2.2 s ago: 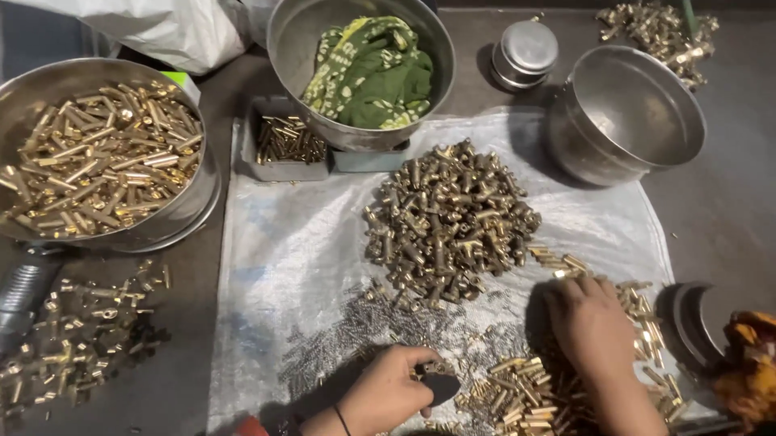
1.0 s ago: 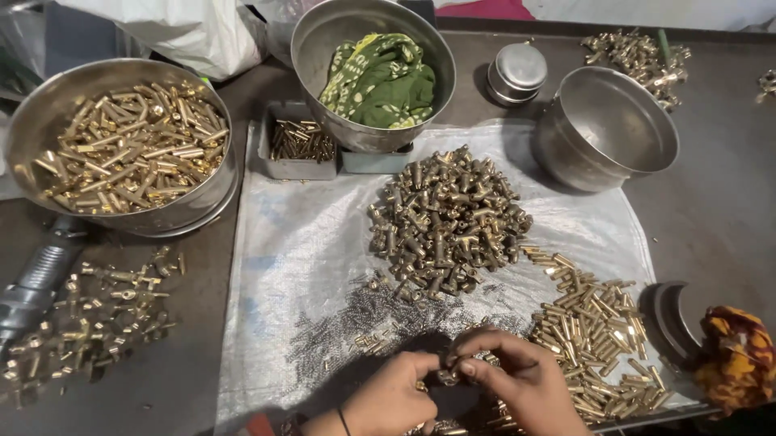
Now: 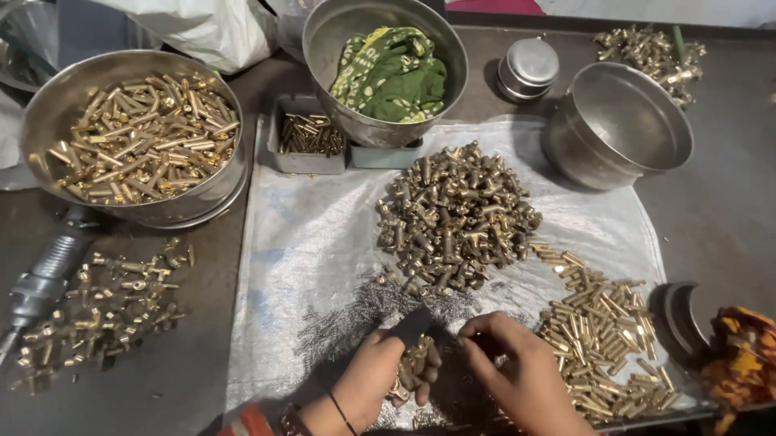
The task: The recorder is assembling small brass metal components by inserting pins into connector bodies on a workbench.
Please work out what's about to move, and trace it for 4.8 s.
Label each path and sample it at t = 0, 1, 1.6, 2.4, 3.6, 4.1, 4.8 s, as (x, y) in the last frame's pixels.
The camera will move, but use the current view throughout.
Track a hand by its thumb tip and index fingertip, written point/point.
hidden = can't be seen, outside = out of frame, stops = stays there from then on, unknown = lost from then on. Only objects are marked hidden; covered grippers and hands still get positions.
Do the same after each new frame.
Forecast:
brass connector body: (409, 369) (414, 377) (417, 378) (414, 378) (398, 387) hidden hidden
left hand: (412, 340)/(431, 360) (411, 348)/(431, 345) (423, 334)/(437, 348) (419, 335)/(436, 365) (391, 370)/(407, 376) (265, 295)/(262, 251) (396, 353)/(411, 321)
right hand: (471, 346)/(475, 334) (435, 366)/(442, 343) (442, 361)/(449, 342) (460, 356)/(455, 335) (438, 398)/(450, 385) (473, 285)/(480, 263) (525, 312)/(528, 304)

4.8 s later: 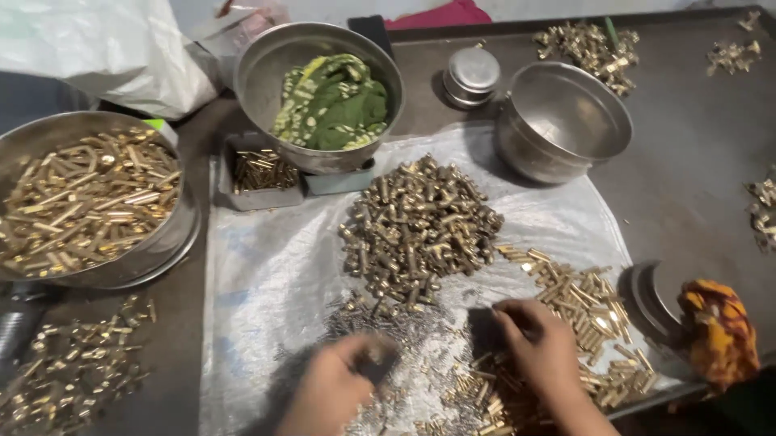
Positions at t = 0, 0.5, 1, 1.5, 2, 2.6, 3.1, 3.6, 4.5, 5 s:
brass connector body: (376, 355) (431, 370) (419, 364) (421, 375) (422, 376) (422, 363) (430, 373) (425, 395) (408, 370) (412, 377)
brass pin: hidden hidden hidden hidden hidden (465, 315) (439, 359) hidden hidden hidden
left hand: (375, 380)/(388, 345) (430, 396)/(452, 371) (420, 395)/(445, 365) (419, 404)/(443, 375) (424, 396)/(433, 373) (417, 392)/(439, 362) (446, 390)/(446, 378) (432, 364)/(440, 393) (401, 336)/(422, 379) (402, 368)/(421, 368)
right hand: (499, 318)/(501, 310) (480, 314)/(490, 304) (456, 339)/(457, 327) (472, 312)/(474, 304) (507, 259)/(506, 246) (470, 327)/(462, 298) (456, 350)/(450, 339) (511, 309)/(509, 293) (461, 340)/(463, 329) (434, 385)/(437, 372)

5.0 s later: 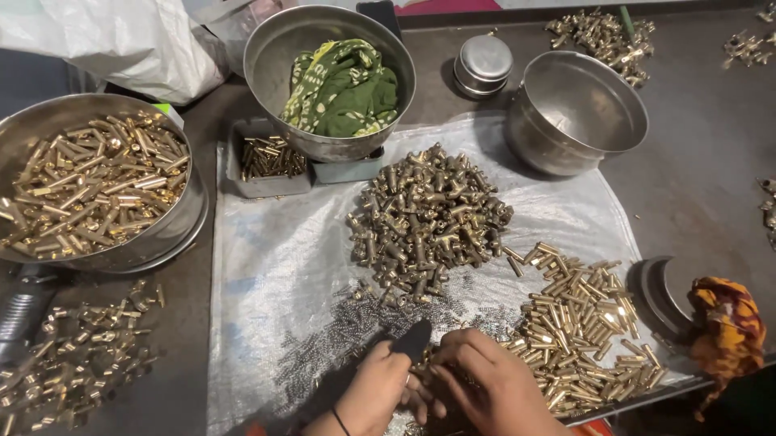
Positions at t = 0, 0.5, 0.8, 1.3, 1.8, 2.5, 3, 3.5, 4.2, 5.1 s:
brass connector body: hidden hidden (456, 309) (424, 372) (418, 363) (428, 374) (426, 368) (429, 380) (411, 394) (405, 373)
brass pin: hidden hidden hidden hidden hidden hidden (481, 294) (437, 375) hidden hidden
left hand: (411, 357)/(429, 358) (417, 351)/(419, 380) (433, 374)/(440, 336) (419, 404)/(437, 386) (428, 388)/(442, 376) (427, 403)/(449, 379) (417, 401)/(434, 371) (422, 408)/(447, 384) (430, 366)/(441, 384) (408, 331)/(420, 369)
right hand: (444, 376)/(447, 363) (480, 264)/(477, 244) (479, 324)/(471, 295) (477, 284)/(483, 275) (470, 324)/(469, 307) (489, 302)/(489, 288) (490, 311)/(473, 279) (448, 374)/(449, 359) (486, 329)/(482, 320) (458, 344)/(457, 328)

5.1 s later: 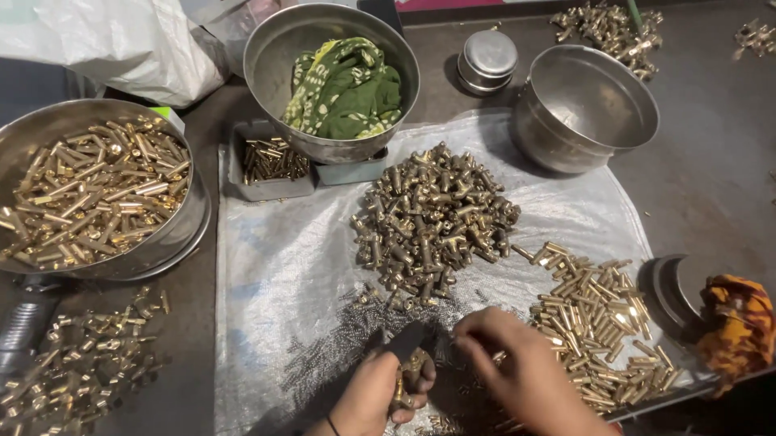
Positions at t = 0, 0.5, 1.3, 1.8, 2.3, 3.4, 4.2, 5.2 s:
brass connector body: hidden hidden (523, 241) (404, 353) (425, 364) (431, 353) (424, 355) (434, 363)
left hand: (412, 334)/(424, 374) (421, 342)/(426, 360) (423, 385)/(430, 386) (422, 374)/(429, 337) (429, 390)/(450, 371) (457, 368)/(459, 359) (446, 365)/(449, 347) (429, 388)/(450, 365)
right hand: (464, 349)/(462, 333) (437, 386)/(437, 367) (510, 249)/(514, 227) (443, 349)/(445, 326) (480, 299)/(484, 285) (470, 365)/(468, 348) (467, 351)/(466, 338) (517, 254)/(520, 240)

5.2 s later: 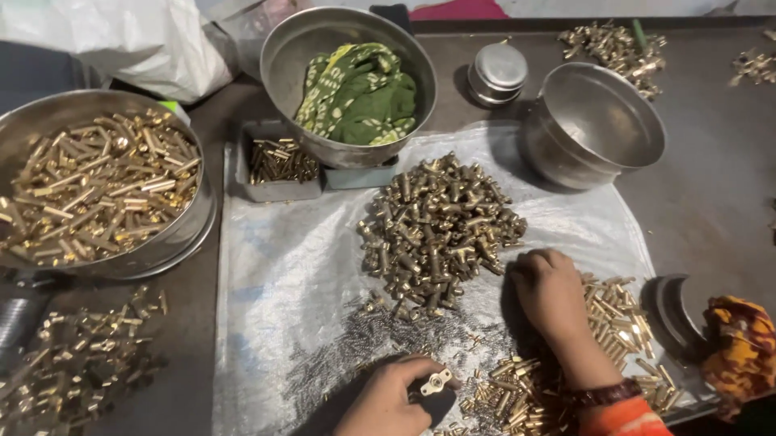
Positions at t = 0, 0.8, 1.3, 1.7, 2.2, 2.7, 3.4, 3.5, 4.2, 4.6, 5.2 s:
brass connector body: (435, 383) (432, 399) (403, 399) (399, 382) (407, 398) (404, 415) hidden hidden hidden hidden hidden
brass connector body: hidden hidden hidden hidden hidden hidden hidden hidden (389, 334) (448, 393) (426, 376)
left hand: (430, 409)/(451, 385) (452, 423)/(457, 410) (418, 359)/(430, 368) (400, 329)/(423, 369) (408, 355)/(429, 362) (407, 388)/(423, 389) (363, 315)/(355, 291) (359, 321)/(354, 306) (409, 364)/(409, 340) (458, 415)/(461, 385) (430, 400)/(444, 370)
right hand: (519, 272)/(523, 258) (451, 401)/(452, 387) (489, 355)/(480, 332) (480, 352)/(475, 338) (434, 386)/(434, 370) (433, 413)/(447, 394) (455, 411)/(460, 397) (465, 413)/(469, 398) (483, 332)/(481, 311) (478, 402)/(487, 392) (544, 276)/(537, 256)

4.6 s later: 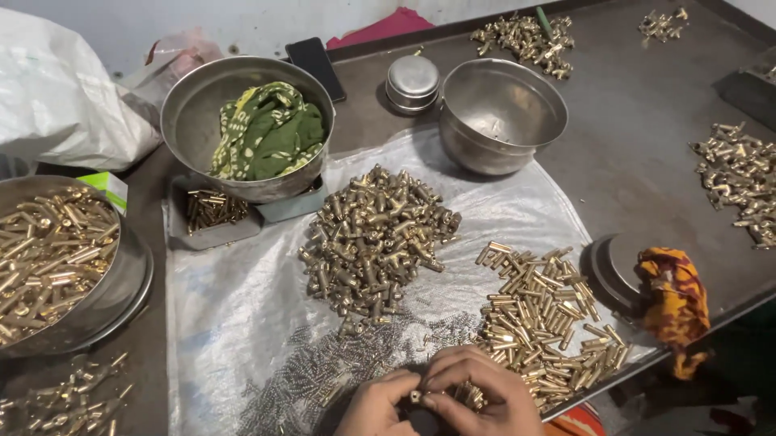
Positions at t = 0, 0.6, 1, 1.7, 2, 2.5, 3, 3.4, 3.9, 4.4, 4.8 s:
brass connector body: (413, 397) (397, 385) (412, 377) (402, 376) (398, 375) (392, 374) (395, 395) hidden hidden hidden hidden
brass connector body: hidden hidden hidden hidden hidden hidden (427, 263) (431, 262) (407, 320) (378, 392) (386, 389)
left hand: (424, 417)/(426, 387) (403, 408)/(415, 375) (424, 392)/(430, 375) (411, 384)/(426, 392) (389, 371)/(402, 372) (378, 349)/(403, 370) (390, 365)/(411, 380) (369, 358)/(386, 377) (403, 382)/(411, 373) (393, 404)/(406, 375) (401, 404)/(410, 388)
right hand: (431, 400)/(437, 389) (491, 265)/(482, 247) (433, 364)/(428, 349) (450, 356)/(445, 338) (429, 365)/(421, 351) (413, 380)/(414, 367) (410, 397)/(417, 382) (435, 274)/(440, 253) (440, 316)/(439, 294) (395, 390)/(396, 376) (457, 331)/(467, 288)

